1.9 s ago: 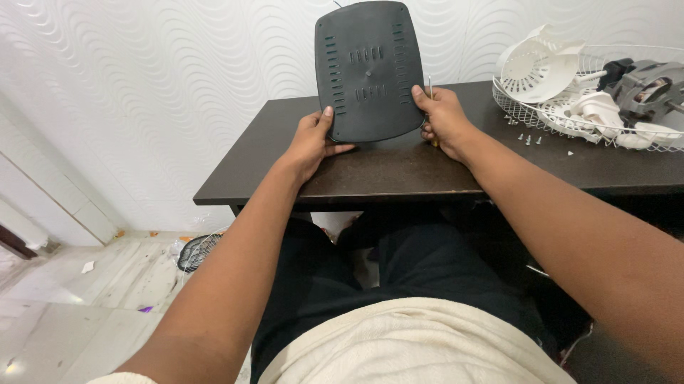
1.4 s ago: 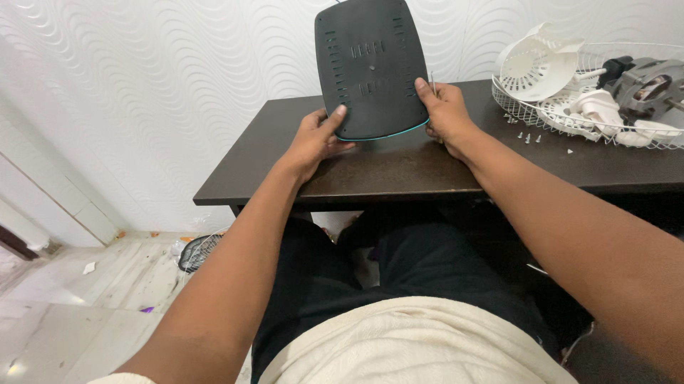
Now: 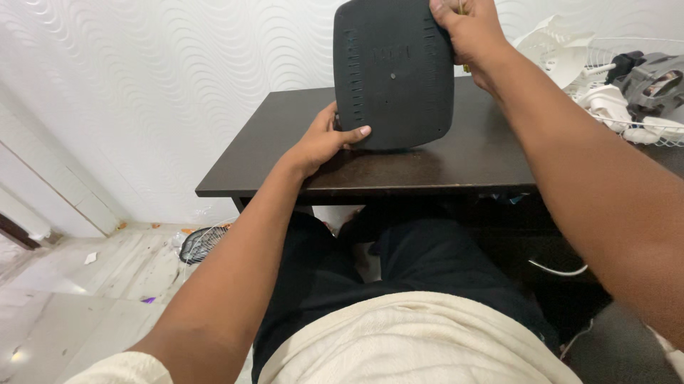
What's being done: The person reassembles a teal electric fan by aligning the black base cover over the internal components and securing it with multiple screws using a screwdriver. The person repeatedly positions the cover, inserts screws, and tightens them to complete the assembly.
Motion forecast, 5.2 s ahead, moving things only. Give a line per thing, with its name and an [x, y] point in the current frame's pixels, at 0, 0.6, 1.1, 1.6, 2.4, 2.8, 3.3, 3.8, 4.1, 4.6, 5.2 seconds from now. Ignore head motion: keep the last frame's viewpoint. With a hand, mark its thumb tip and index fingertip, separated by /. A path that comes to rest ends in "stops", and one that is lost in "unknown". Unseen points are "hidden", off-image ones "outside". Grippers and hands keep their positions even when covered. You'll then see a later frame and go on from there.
teal fan base with black cover: [392, 73] [395, 83] [392, 88] [392, 88] [386, 80] [391, 79] [388, 75] stops
yellow-handled screwdriver: [463, 11] [465, 22] [461, 33] [459, 35] [459, 109] [468, 111] [559, 124] [544, 112] [441, 117] [396, 126] [391, 128]
small silver screw: hidden hidden hidden hidden hidden hidden [530, 138] [509, 121] [415, 130] [378, 135] [374, 138]
left hand: [370, 130]/[356, 106] [339, 41]/[363, 74] [339, 39]/[348, 91] [342, 35]/[350, 86] [343, 47]/[345, 76] [383, 114]/[371, 109] [382, 108]/[366, 104] [382, 106]/[367, 102] [380, 105]/[367, 102] [374, 103]/[365, 103] [375, 105]/[361, 102]
right hand: [434, 0]/[431, 28] [434, 12]/[431, 38] [434, 10]/[446, 58] [437, 10]/[452, 59] [431, 129]/[434, 126] [443, 124]/[452, 117] [532, 147]/[546, 136] [508, 129]/[517, 124] [419, 135]/[422, 127] [379, 141]/[380, 132] [377, 141]/[378, 135]

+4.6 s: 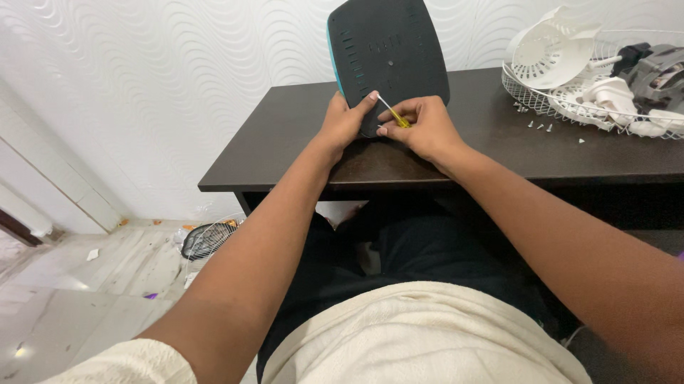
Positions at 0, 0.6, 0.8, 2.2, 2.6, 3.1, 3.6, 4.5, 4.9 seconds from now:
teal fan base with black cover: [388, 63] [388, 64] [388, 63] [371, 65] stops
left hand: [374, 94]/[366, 94] [376, 96]/[362, 93] [377, 96]/[362, 93] [366, 95]/[348, 90] stops
right hand: [380, 131]/[381, 123] [377, 132]/[379, 126] [375, 131]/[379, 122] [390, 134]/[389, 123] [388, 133]/[387, 126] [385, 125]/[387, 114] [385, 125]/[390, 110] [389, 126]/[395, 109] [392, 125]/[398, 108]

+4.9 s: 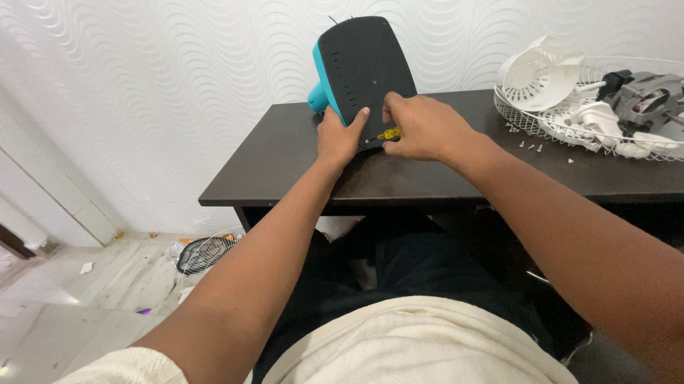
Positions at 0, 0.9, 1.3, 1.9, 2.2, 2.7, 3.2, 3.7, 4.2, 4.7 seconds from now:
yellow-handled screwdriver: [387, 134] [387, 136] [386, 137] [382, 135] [381, 140] [377, 137] [376, 139] [373, 136] [459, 99] [436, 115]
left hand: [365, 112]/[345, 107] [365, 112]/[345, 110] [365, 112]/[345, 108] [364, 112]/[345, 109] [363, 112]/[344, 112] [362, 112]/[344, 110] [362, 111]/[344, 110] [361, 110]/[342, 112] [347, 94]/[352, 107] [343, 94]/[349, 111]
right hand: [387, 142]/[393, 125] [386, 144]/[392, 129] [382, 145]/[388, 129] [379, 145]/[384, 137] [379, 148]/[389, 138] [374, 140]/[392, 139] [377, 146]/[385, 141] [372, 136]/[386, 134] [441, 100]/[444, 116] [415, 135]/[426, 124]

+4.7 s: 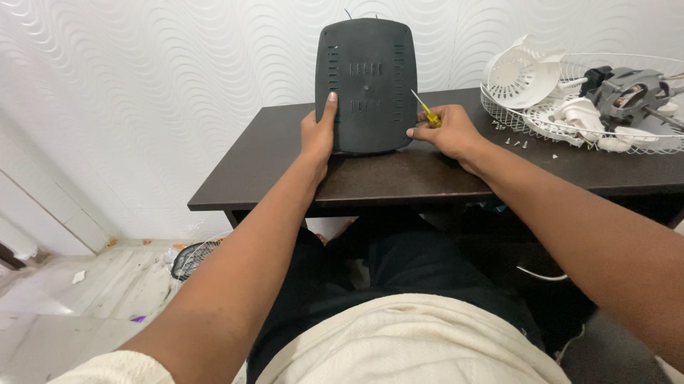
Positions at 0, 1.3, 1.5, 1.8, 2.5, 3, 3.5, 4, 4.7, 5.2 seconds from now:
yellow-handled screwdriver: [429, 113] [522, 131] [522, 129] [474, 115] [430, 122] [433, 121] [432, 124] stops
small silver screw: hidden [516, 142] [514, 143] [453, 133] [412, 132] [415, 130] [414, 133] [411, 133] [408, 128] [403, 125]
left hand: [335, 94]/[342, 110] [369, 137]/[303, 76] [369, 140]/[304, 78] [368, 136]/[298, 92] [372, 134]/[319, 100] [376, 136]/[341, 111] [377, 137]/[343, 109] [377, 139]/[344, 107] [373, 134]/[336, 108] [369, 132]/[330, 104]
right hand: [409, 133]/[419, 122] [518, 144]/[532, 138] [511, 135]/[528, 133] [455, 127]/[459, 123] [414, 135]/[415, 129] [417, 135]/[418, 130] [417, 137]/[419, 131] [415, 135]/[421, 128] [419, 130]/[429, 117] [423, 129]/[424, 127]

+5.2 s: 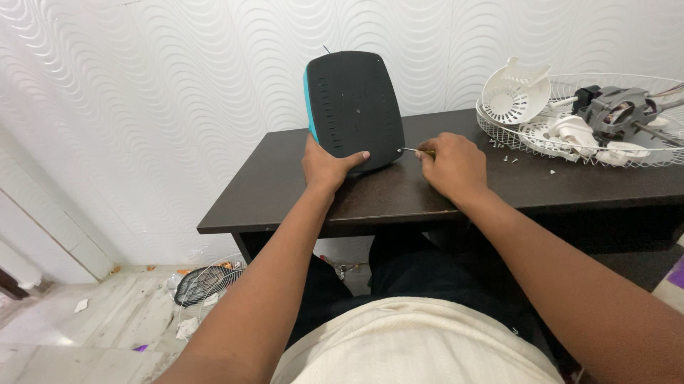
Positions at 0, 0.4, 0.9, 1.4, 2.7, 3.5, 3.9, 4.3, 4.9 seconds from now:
left hand: [368, 158]/[329, 132] [367, 158]/[331, 134] [368, 161]/[333, 133] [369, 162]/[335, 133] [369, 162]/[335, 135] [370, 161]/[337, 134] [365, 149]/[346, 141] stops

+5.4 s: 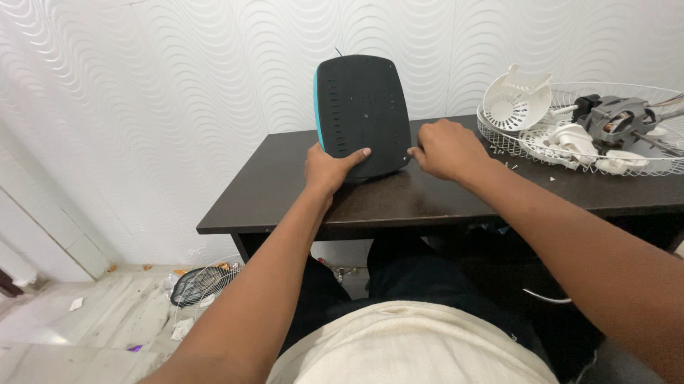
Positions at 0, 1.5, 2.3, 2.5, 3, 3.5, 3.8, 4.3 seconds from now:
teal fan base with black cover: [363, 116] [362, 115] [360, 113] [360, 113] [362, 114] [364, 115] [346, 131] [343, 134]
yellow-handled screwdriver: [418, 154] [418, 153] [416, 151] [416, 152] [415, 153] [440, 127] [438, 118] [418, 138]
small silver screw: hidden hidden hidden hidden hidden hidden [299, 84] [290, 98]
small silver screw: [405, 158] [404, 157] [402, 156] [402, 155] [403, 157] [395, 169] [291, 165] [298, 174]
left hand: [369, 155]/[350, 148] [367, 155]/[349, 149] [367, 154]/[349, 148] [366, 153]/[347, 147] [368, 153]/[351, 145] [354, 150]/[340, 144] [324, 91]/[304, 91] [308, 94]/[305, 107]
right hand: [413, 154]/[434, 156] [416, 155]/[426, 158] [413, 153]/[426, 151] [415, 156]/[428, 150] [412, 154]/[424, 149] [437, 122]/[437, 140] [422, 128]/[431, 117] [406, 148]/[402, 137]

